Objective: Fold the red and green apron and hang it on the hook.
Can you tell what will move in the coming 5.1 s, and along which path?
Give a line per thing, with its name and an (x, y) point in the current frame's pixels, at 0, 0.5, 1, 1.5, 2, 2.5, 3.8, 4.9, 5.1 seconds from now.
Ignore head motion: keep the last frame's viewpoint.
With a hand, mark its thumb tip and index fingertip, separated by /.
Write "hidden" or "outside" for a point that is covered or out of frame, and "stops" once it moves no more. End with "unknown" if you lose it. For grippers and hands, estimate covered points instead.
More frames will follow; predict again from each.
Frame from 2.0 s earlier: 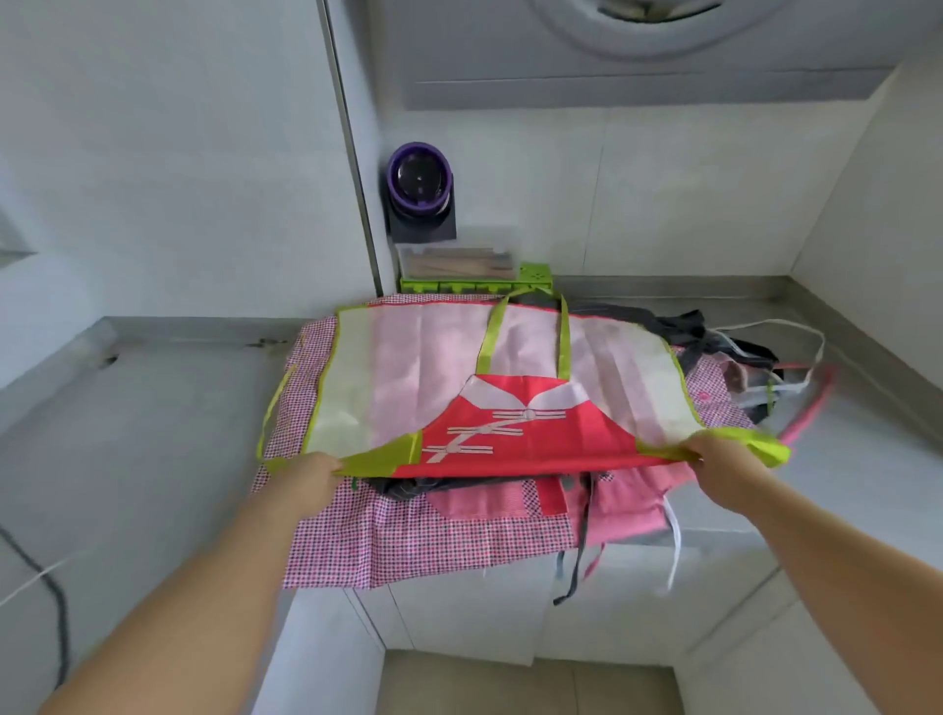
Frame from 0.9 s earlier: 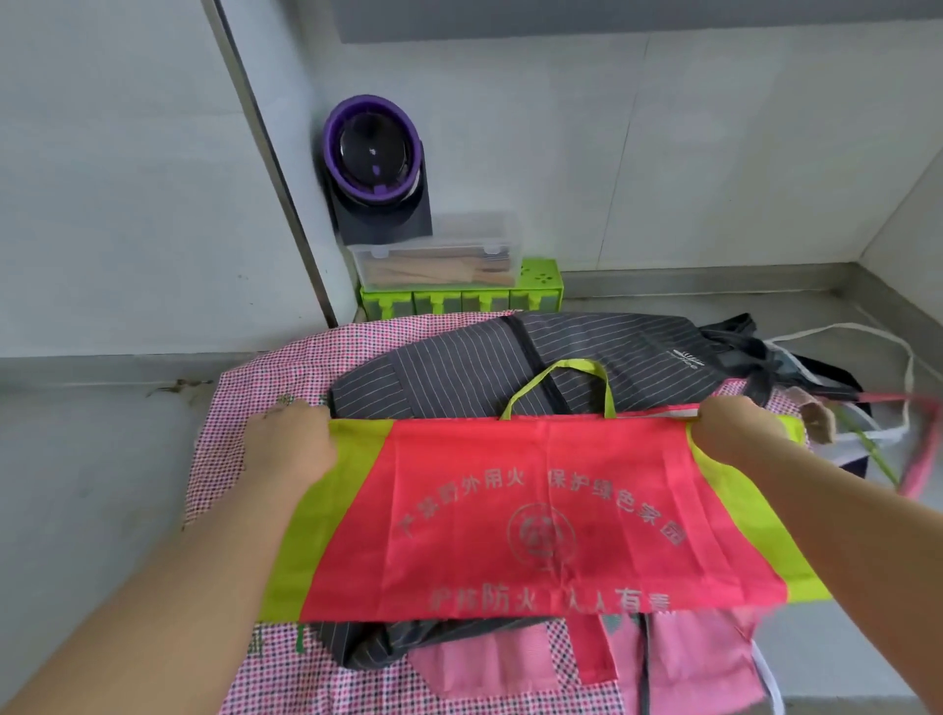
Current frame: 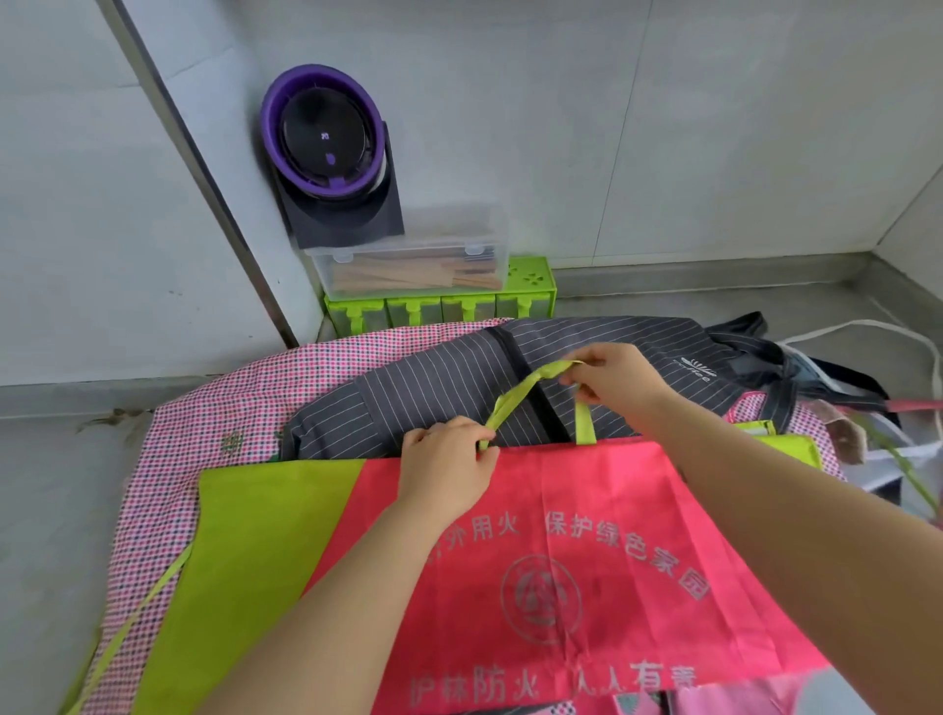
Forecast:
red and green apron: (530, 572) (531, 568) (528, 570) (527, 570) (525, 572) (530, 558) (549, 608) (496, 630) (496, 627)
left hand: (495, 435)/(498, 420) (470, 414)/(473, 397) (456, 465)/(455, 456) (476, 552)/(470, 502) (485, 690)/(486, 594) (514, 692)/(483, 578) (380, 556)/(403, 527) (369, 586)/(368, 558) (439, 666)/(446, 607)
right hand: (572, 374)/(562, 371) (562, 375)/(563, 345) (610, 429)/(598, 429) (545, 536)/(550, 482) (566, 695)/(534, 580) (627, 630)/(571, 555) (670, 565)/(666, 550) (615, 542)/(627, 556) (615, 544)/(624, 556)

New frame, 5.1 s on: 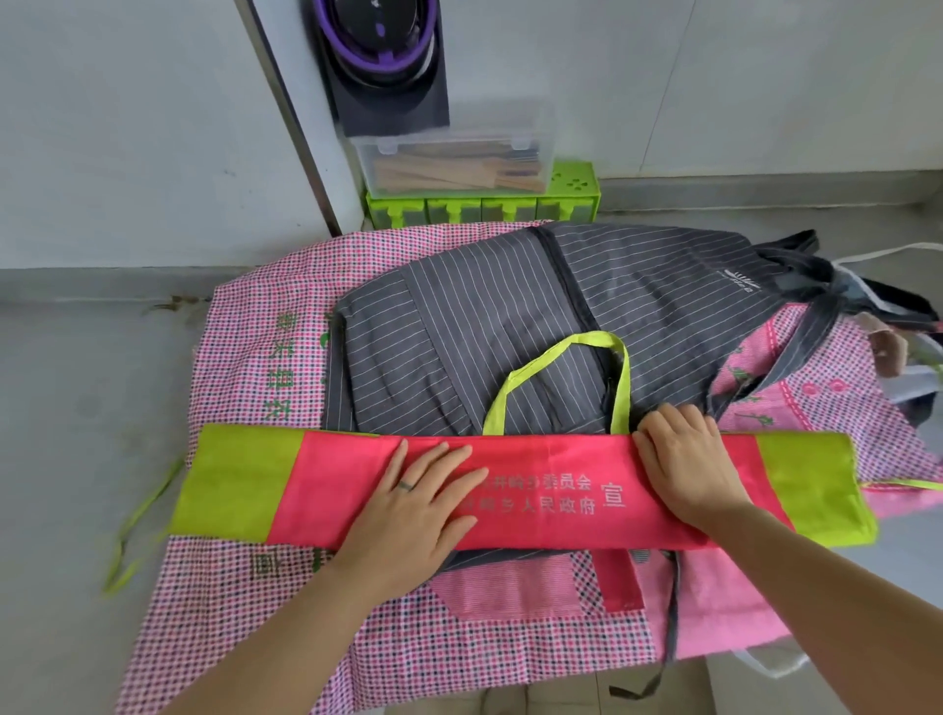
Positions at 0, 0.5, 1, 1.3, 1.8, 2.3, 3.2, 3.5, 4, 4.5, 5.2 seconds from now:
red and green apron: (523, 491) (527, 489) (519, 486) (516, 472) (506, 465) (505, 462) (547, 459) (552, 461) (561, 462) (570, 462) (602, 311)
left hand: (473, 513)/(479, 472) (479, 549)/(479, 468) (460, 547)/(487, 483) (455, 488)/(476, 460) (321, 434)/(309, 426) (313, 436)/(253, 441) (529, 451)/(527, 427) (526, 439)/(527, 430) (554, 428)/(537, 443) (566, 419)/(542, 447) (617, 194)/(612, 263)
right hand: (640, 430)/(647, 443) (581, 559)/(543, 518) (527, 558)/(531, 509) (604, 502)/(568, 484) (576, 451)/(580, 464) (576, 436)/(598, 459) (630, 427)/(669, 444) (642, 430)/(662, 433) (631, 404)/(664, 427) (639, 390)/(659, 412) (619, 231)/(606, 299)

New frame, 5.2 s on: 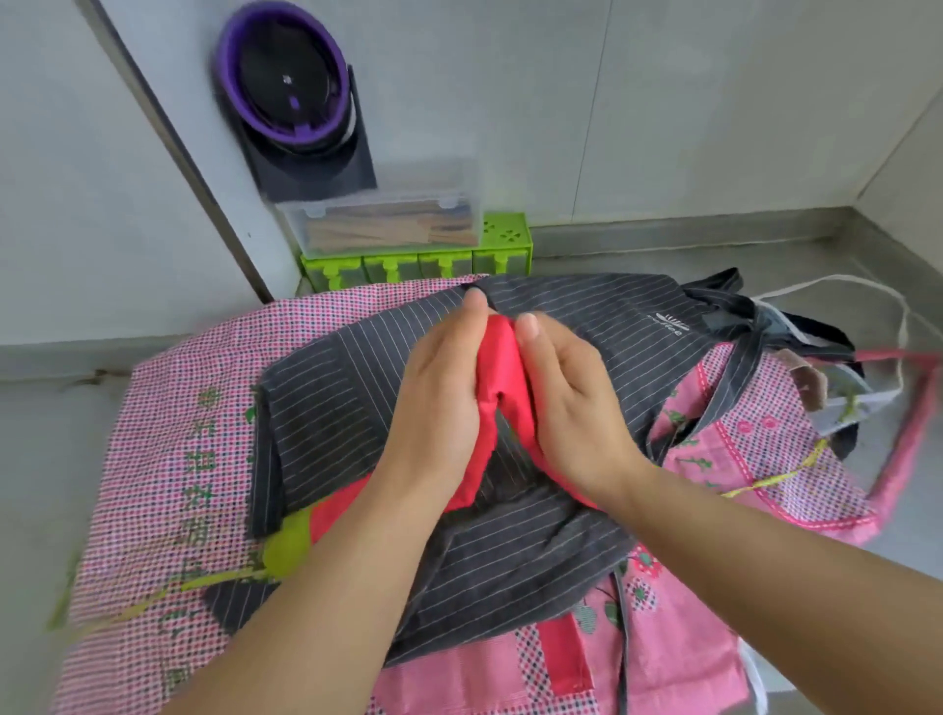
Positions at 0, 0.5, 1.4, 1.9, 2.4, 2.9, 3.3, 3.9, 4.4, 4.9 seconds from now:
red and green apron: (501, 391) (441, 88) hidden outside outside (287, 34) (340, 79) (290, 15) outside outside
right hand: (511, 310)/(508, 374) outside unknown

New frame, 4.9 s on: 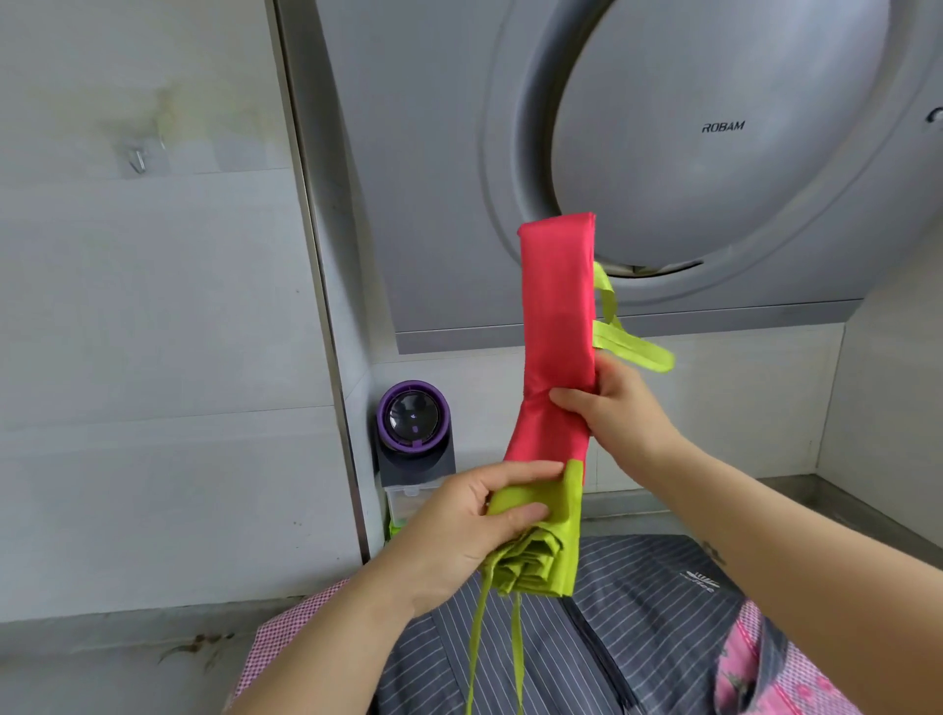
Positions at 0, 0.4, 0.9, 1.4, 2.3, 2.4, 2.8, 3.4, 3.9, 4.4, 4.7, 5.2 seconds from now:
red and green apron: (556, 410) (522, 477) (548, 471) (547, 419) (440, 364) (458, 375) (501, 404) (468, 394) (487, 408) (452, 364) (458, 382) (467, 430)
left hand: (545, 513)/(568, 473) (532, 487)/(547, 501) (551, 479)/(564, 478) (538, 453)/(557, 441) (445, 405)/(439, 394) (459, 421)/(455, 402) (482, 457)/(496, 416) (461, 470)/(487, 423) (475, 465)/(506, 434) (445, 430)/(469, 399) (438, 414)/(474, 408) (444, 455)/(456, 435)
right hand: (551, 392)/(545, 369) (541, 430)/(520, 400) (555, 412)/(538, 373) (542, 369)/(535, 367) (482, 422)/(491, 460) (495, 346)/(508, 388) (513, 277)/(548, 289) (489, 367)/(472, 382) (496, 409)/(483, 411) (483, 485)/(447, 474) (457, 515)/(465, 536) (532, 407)/(533, 435)

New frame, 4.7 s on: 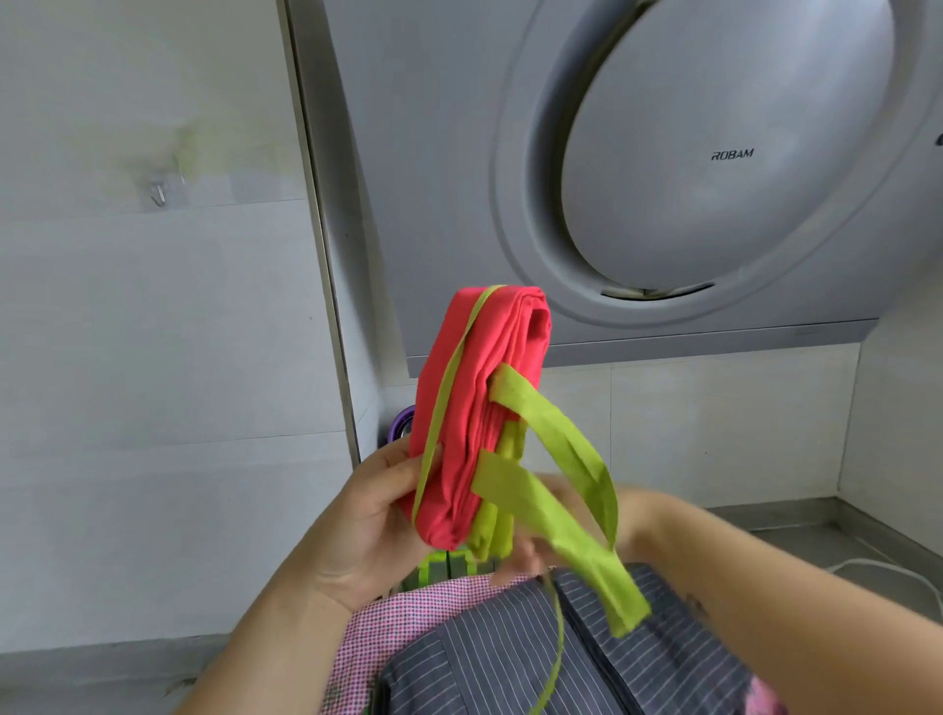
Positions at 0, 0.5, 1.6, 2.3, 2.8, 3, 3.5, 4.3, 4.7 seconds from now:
red and green apron: (476, 417) (483, 462) (476, 476) (547, 517) (491, 478) (480, 449) (496, 483) (548, 526) (535, 490)
left hand: (458, 453)/(493, 443) (460, 488)/(472, 467) (456, 490)/(474, 471) (513, 516)/(517, 523) (473, 484)/(503, 419) (455, 454)/(476, 396) (476, 476)/(503, 426) (514, 516)/(588, 464) (492, 493)/(541, 419)
right hand: (477, 556)/(484, 576) (549, 437)/(550, 467) (539, 434)/(544, 433) (550, 453)/(543, 462) (581, 403)/(565, 396) (590, 363)/(589, 345) (521, 415)/(504, 418) (528, 475)/(505, 473) (549, 472)/(543, 476)

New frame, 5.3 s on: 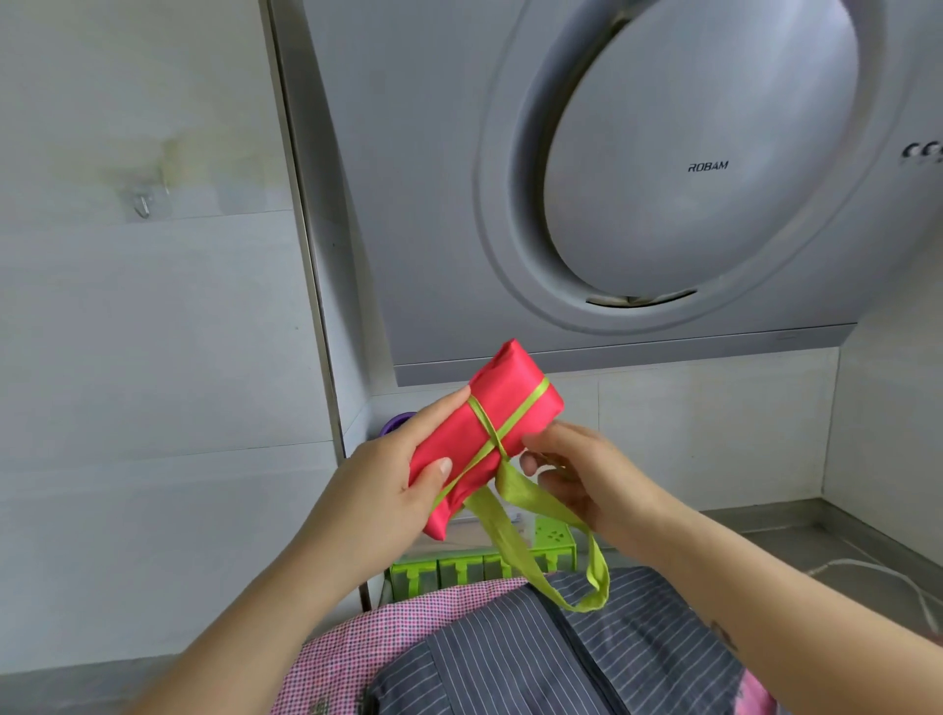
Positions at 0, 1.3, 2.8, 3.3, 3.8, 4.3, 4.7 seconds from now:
red and green apron: (483, 435) (482, 447) (486, 445) (488, 464) (488, 454) (486, 451) (475, 438)
left hand: (452, 447)/(473, 372) (461, 460)/(481, 386) (465, 458)/(473, 389) (479, 464)/(477, 396) (481, 459)/(480, 384) (479, 459)/(486, 383) (464, 447)/(461, 379)
right hand: (509, 443)/(524, 462) (492, 446)/(510, 450) (493, 454)/(518, 455) (488, 456)/(469, 459) (489, 446)/(502, 426) (516, 421)/(503, 410) (512, 406)/(535, 395)

